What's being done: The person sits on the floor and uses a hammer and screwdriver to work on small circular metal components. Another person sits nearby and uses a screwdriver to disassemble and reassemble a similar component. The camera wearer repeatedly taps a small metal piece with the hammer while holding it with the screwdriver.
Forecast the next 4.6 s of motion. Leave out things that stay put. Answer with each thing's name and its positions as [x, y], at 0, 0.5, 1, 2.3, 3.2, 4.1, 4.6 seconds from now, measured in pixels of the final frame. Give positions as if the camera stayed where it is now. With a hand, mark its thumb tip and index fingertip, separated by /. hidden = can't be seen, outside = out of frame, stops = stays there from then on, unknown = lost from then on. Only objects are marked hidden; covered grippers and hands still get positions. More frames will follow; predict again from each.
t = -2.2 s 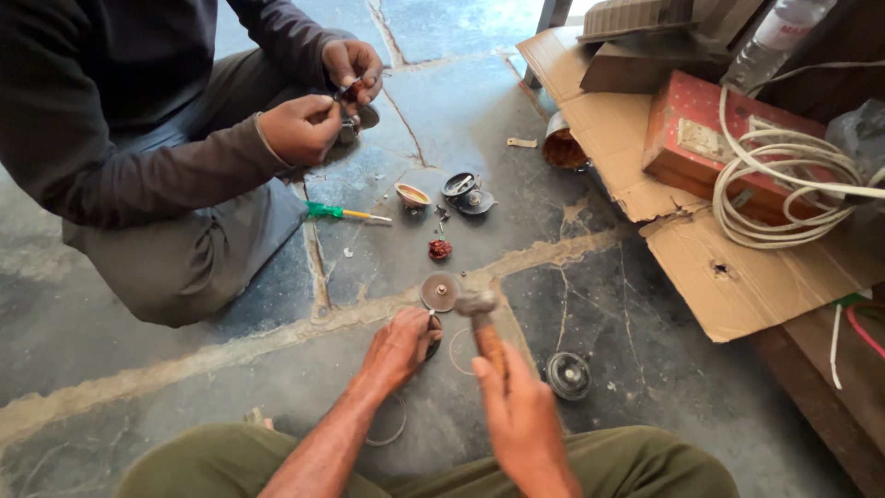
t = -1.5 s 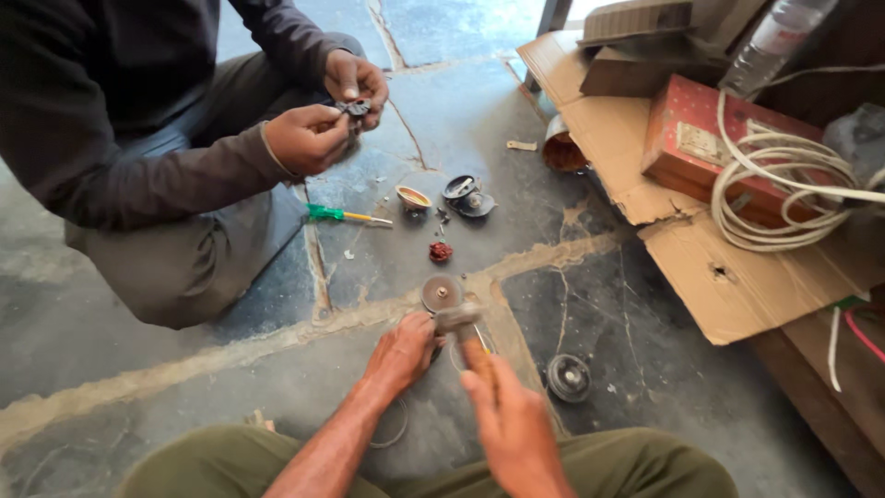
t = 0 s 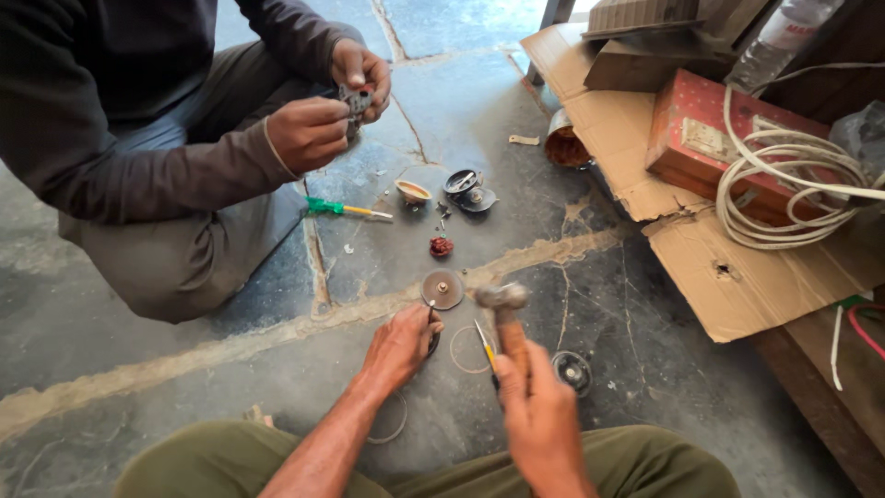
ball-peen hammer with wooden handle: [510, 339] [583, 373] [467, 349] [521, 339] [533, 343] [575, 345] [567, 367]
right hand: [504, 359]/[510, 347] [572, 394]/[570, 358] [466, 373]/[475, 361] [513, 359]/[507, 361] [521, 360]/[516, 350] [561, 370]/[555, 346] [561, 396]/[553, 363]

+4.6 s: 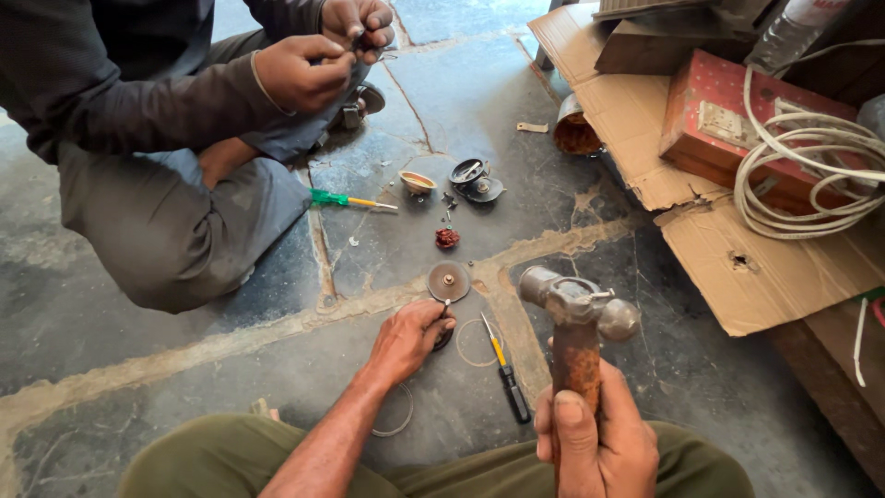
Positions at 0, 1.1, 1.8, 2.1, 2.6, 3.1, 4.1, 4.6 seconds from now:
ball-peen hammer with wooden handle: [577, 360] [611, 370] [529, 325] [524, 327] [521, 330] [491, 335] [506, 330] [551, 359]
right hand: [571, 390]/[563, 356] [605, 393]/[602, 348] [522, 343]/[518, 343] [519, 346]/[515, 345] [519, 352]/[522, 333] [490, 360]/[503, 343] [501, 353]/[512, 335] [528, 375]/[539, 345]

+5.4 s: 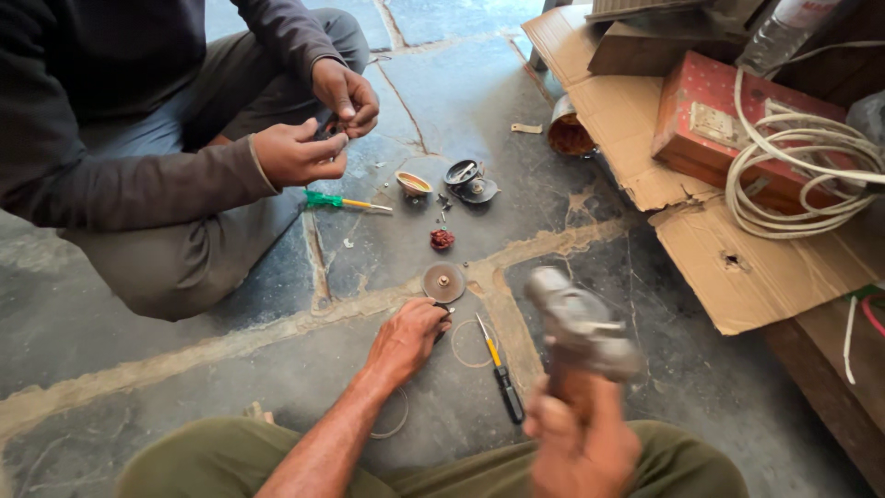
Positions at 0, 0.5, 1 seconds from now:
ball-peen hammer with wooden handle: [573, 373] [533, 336] [468, 335]
right hand: [552, 388]/[555, 357] [525, 358]/[520, 337] [466, 354]/[478, 352]

